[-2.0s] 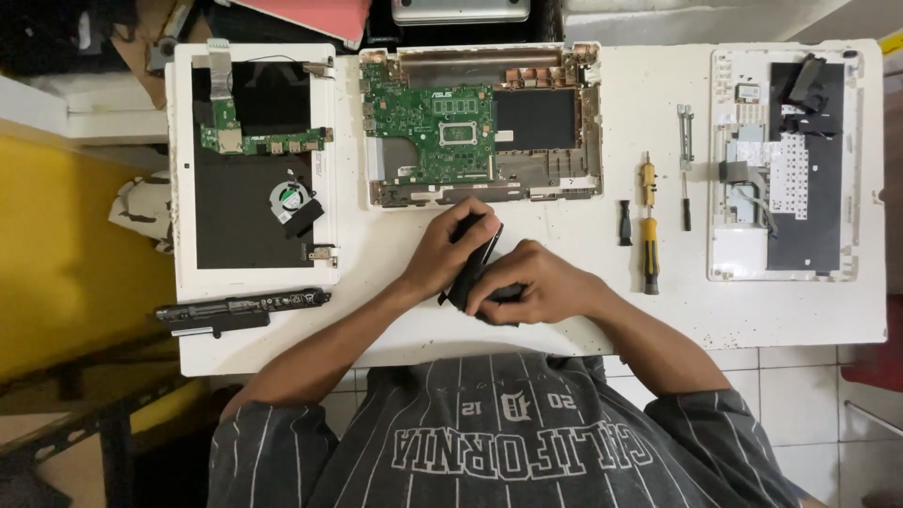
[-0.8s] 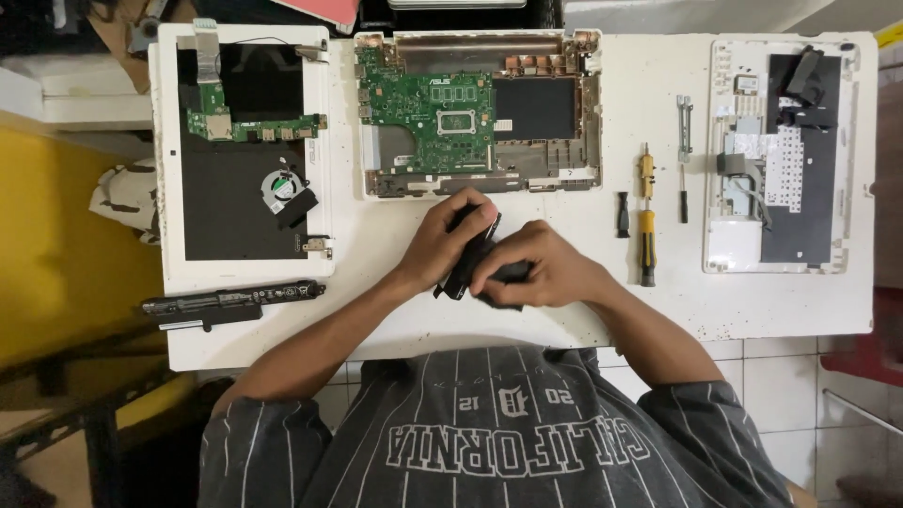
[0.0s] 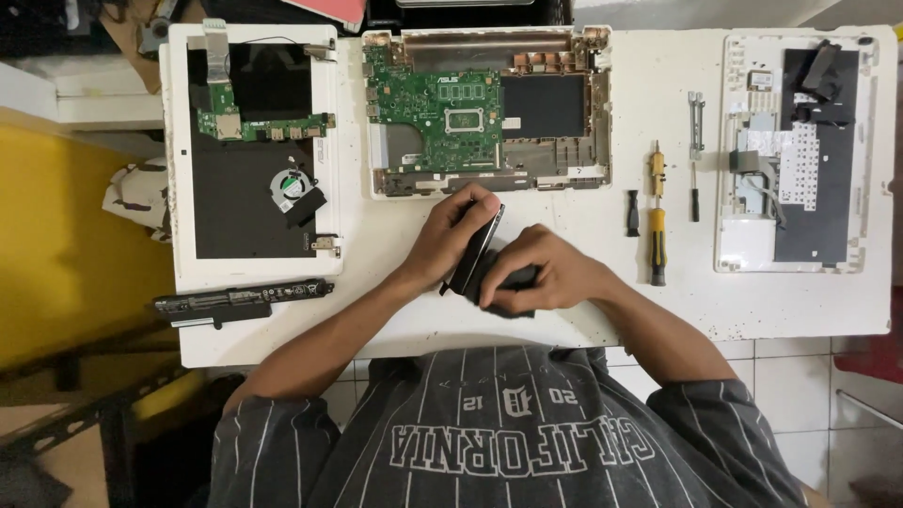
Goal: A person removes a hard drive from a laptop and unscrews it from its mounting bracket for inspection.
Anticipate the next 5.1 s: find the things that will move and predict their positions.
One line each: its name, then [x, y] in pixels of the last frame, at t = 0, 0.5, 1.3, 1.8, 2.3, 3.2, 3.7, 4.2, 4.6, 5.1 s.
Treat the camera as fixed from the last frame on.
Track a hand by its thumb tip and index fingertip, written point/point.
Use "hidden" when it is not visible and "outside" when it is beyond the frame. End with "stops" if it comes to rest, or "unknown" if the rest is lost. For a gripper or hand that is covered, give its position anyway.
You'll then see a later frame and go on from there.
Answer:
dark gray cloth: [512, 281] [508, 285] [515, 274] [526, 254] [522, 258] [535, 242] [537, 245] [544, 236] [521, 265] [498, 306]
right hand: [484, 306]/[481, 308] [475, 301]/[471, 307] [482, 291]/[478, 290] [494, 260]/[490, 258] [489, 268]/[486, 269] [505, 250]/[504, 254] [507, 250]/[505, 254] [508, 242]/[509, 245] [489, 276]/[486, 277] [469, 325]/[464, 330]

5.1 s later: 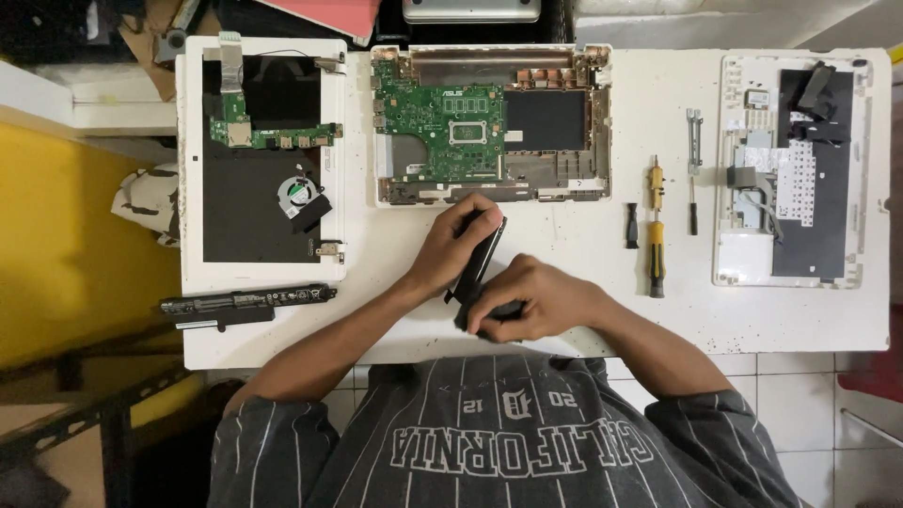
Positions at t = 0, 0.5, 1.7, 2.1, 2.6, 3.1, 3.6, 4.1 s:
dark gray cloth: [498, 312] [490, 321] [503, 294] [501, 299] [501, 295] [502, 297] [499, 305] [492, 311]
right hand: [470, 330]/[465, 335] [466, 337]/[462, 345] [473, 309]/[471, 314] [467, 316]/[465, 320] [467, 311]/[468, 315] [468, 318]/[468, 319] [469, 328]/[470, 330] [464, 326]/[456, 333]

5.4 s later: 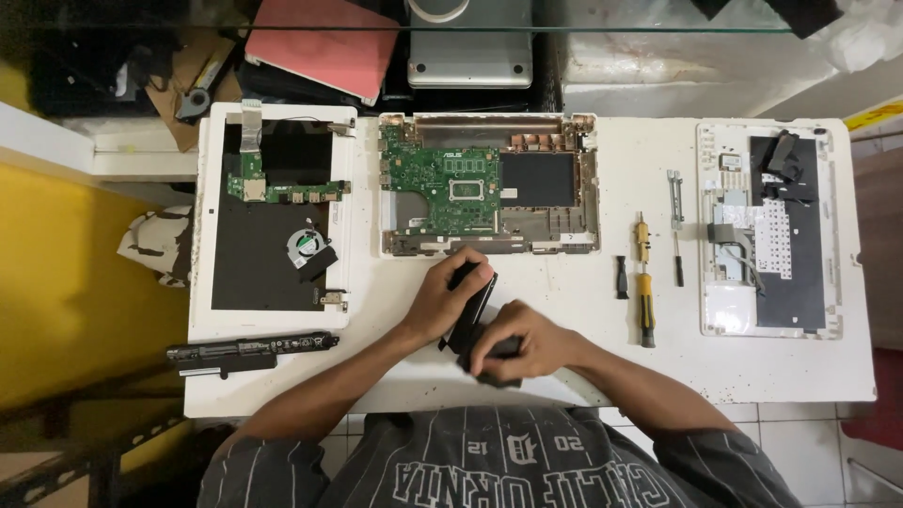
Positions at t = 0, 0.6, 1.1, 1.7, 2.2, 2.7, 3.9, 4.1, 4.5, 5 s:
dark gray cloth: [499, 350] [504, 329] [494, 346] [503, 345] [513, 330] [519, 310] [506, 341] [504, 329] [510, 322] [503, 335]
right hand: [475, 373]/[474, 378] [474, 340]/[472, 343] [467, 356]/[464, 363] [476, 367]/[474, 367] [484, 348]/[482, 351] [489, 318]/[486, 319] [479, 360]/[477, 364] [479, 343]/[474, 345] [485, 336]/[480, 337] [476, 349]/[475, 353]

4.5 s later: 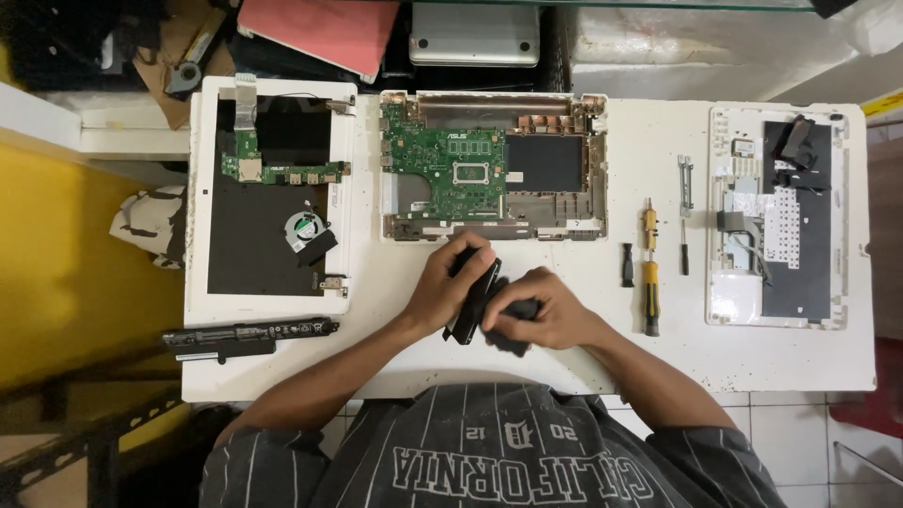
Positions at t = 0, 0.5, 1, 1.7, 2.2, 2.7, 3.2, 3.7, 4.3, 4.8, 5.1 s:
dark gray cloth: [516, 313] [509, 326] [498, 344] [511, 308] [512, 312] [526, 294] [522, 299] [518, 308] [508, 326] [508, 322] [513, 305]
right hand: [490, 327]/[485, 328] [481, 341]/[479, 344] [470, 361]/[467, 369] [487, 318]/[482, 320] [487, 323]/[482, 325] [499, 302]/[494, 304] [493, 307]/[492, 311] [487, 313]/[487, 320] [481, 335]/[481, 343] [477, 327]/[477, 337] [488, 307]/[484, 312]

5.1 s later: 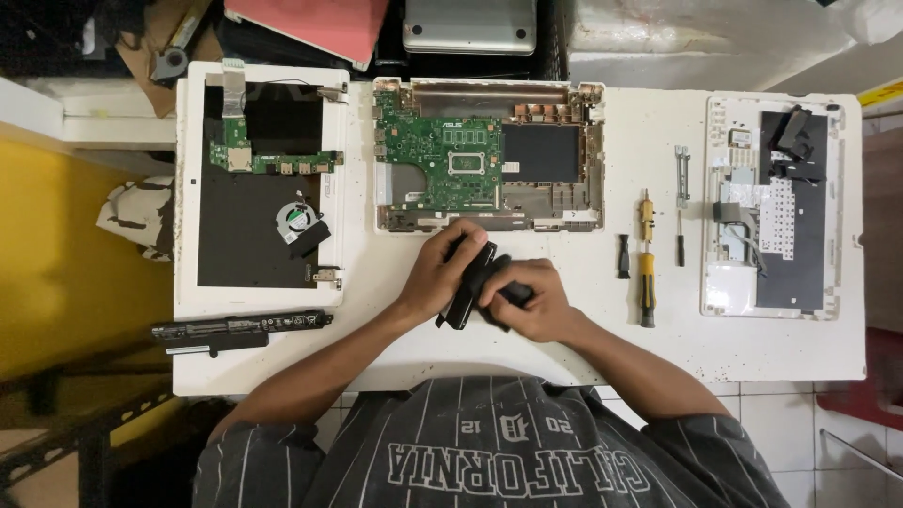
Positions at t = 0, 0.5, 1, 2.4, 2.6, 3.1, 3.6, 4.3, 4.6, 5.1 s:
dark gray cloth: [511, 295] [536, 257] [518, 258] [507, 296] [491, 319] [501, 300] [517, 282] [499, 315] [507, 291] [501, 303]
right hand: [486, 298]/[482, 302] [507, 255]/[507, 261] [503, 265]/[524, 217] [469, 314]/[505, 330] [462, 331]/[505, 338] [466, 318]/[501, 332] [482, 291]/[515, 318] [468, 331]/[507, 337] [469, 304]/[504, 328] [468, 312]/[501, 331]

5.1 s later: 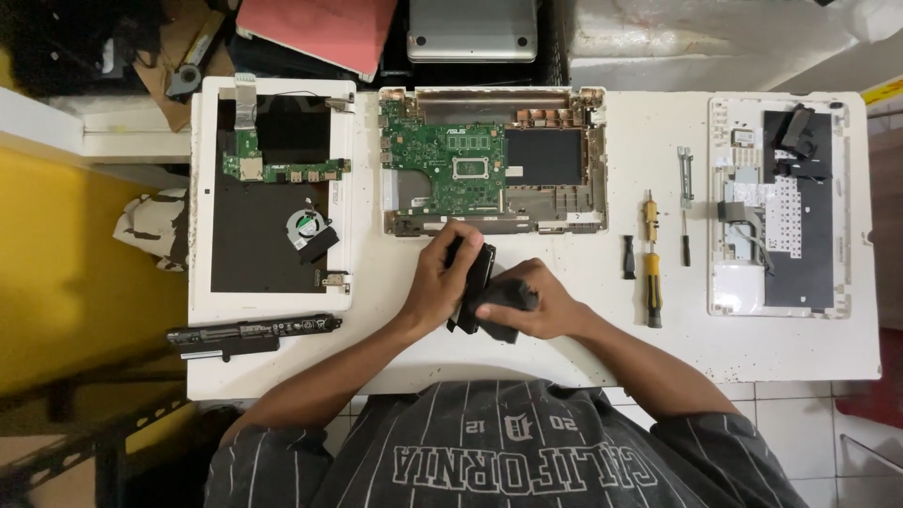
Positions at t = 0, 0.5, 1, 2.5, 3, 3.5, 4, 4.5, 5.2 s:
black hard drive in bracket: [473, 286] [473, 284] [483, 293] [478, 278] [473, 268] [466, 261] [461, 264] [469, 268] [478, 288]
dark gray cloth: [505, 302] [514, 291] [527, 277] [528, 273] [516, 312] [505, 317] [506, 320] [501, 324] [526, 288]
left hand: [476, 236]/[481, 247] [464, 231]/[474, 244] [474, 244]/[482, 258] [485, 237]/[483, 242] [475, 225]/[475, 228] [462, 216]/[466, 220] [453, 211]/[460, 223] [458, 216]/[465, 229] [482, 239]/[486, 250]
right hand: [473, 311]/[506, 330] [484, 274]/[504, 314] [507, 258]/[515, 293] [506, 258]/[524, 289] [486, 315]/[517, 329] [476, 325]/[507, 338] [475, 316]/[506, 331] [473, 320]/[499, 330] [495, 284]/[531, 311]

